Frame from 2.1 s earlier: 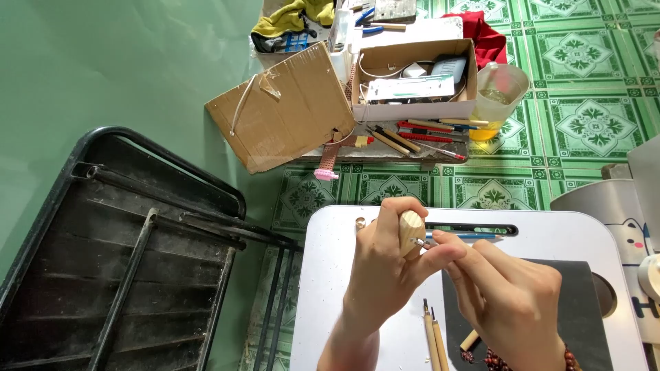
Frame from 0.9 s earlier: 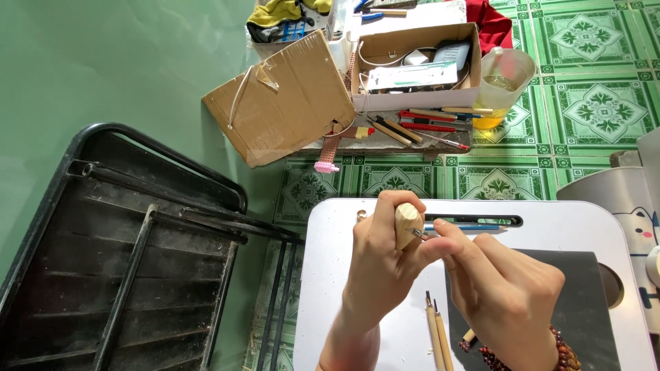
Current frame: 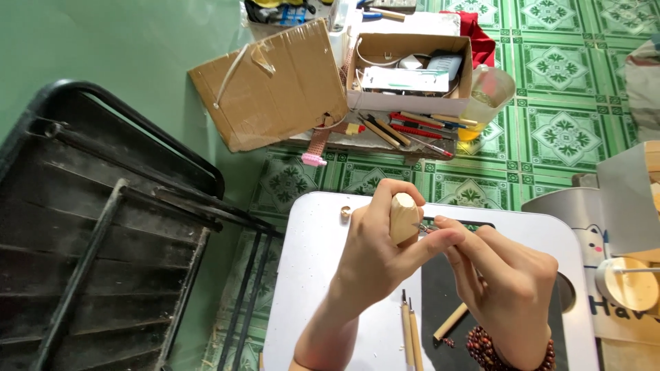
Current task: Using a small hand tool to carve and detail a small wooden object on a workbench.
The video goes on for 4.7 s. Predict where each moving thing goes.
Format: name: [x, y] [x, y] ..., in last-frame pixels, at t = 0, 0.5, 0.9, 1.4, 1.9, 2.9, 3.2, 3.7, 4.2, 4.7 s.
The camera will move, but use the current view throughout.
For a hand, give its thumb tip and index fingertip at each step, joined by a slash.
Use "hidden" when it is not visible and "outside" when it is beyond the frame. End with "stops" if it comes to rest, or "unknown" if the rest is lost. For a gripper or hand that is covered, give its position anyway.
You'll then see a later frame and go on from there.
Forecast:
right hand: [449, 236]/[443, 219] [447, 239]/[439, 223] [449, 243]/[441, 228] [451, 245]/[440, 232] [447, 245]/[441, 236] [447, 242]/[440, 223] stops

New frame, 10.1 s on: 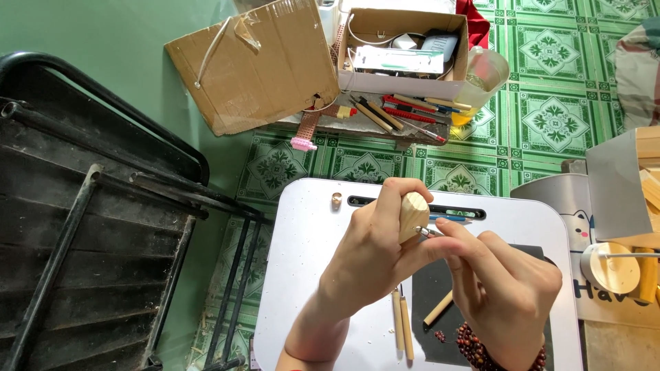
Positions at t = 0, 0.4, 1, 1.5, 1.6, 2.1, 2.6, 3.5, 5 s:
left hand: [454, 245]/[427, 203] [456, 247]/[426, 209] [463, 247]/[426, 201] [458, 247]/[427, 208] [459, 246]/[426, 207] [452, 240]/[430, 205] [459, 245]/[430, 205] [449, 232]/[422, 202] [445, 231]/[426, 205]

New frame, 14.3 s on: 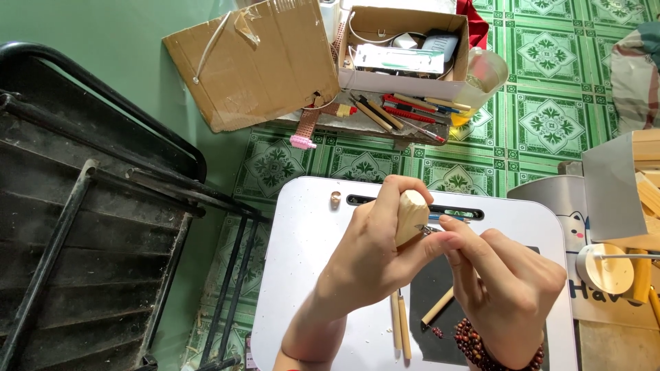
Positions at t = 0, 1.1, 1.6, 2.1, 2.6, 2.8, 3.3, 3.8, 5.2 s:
left hand: [455, 238]/[430, 207] [460, 245]/[435, 203] [458, 243]/[436, 209] [463, 249]/[433, 203] [457, 239]/[430, 204] stops

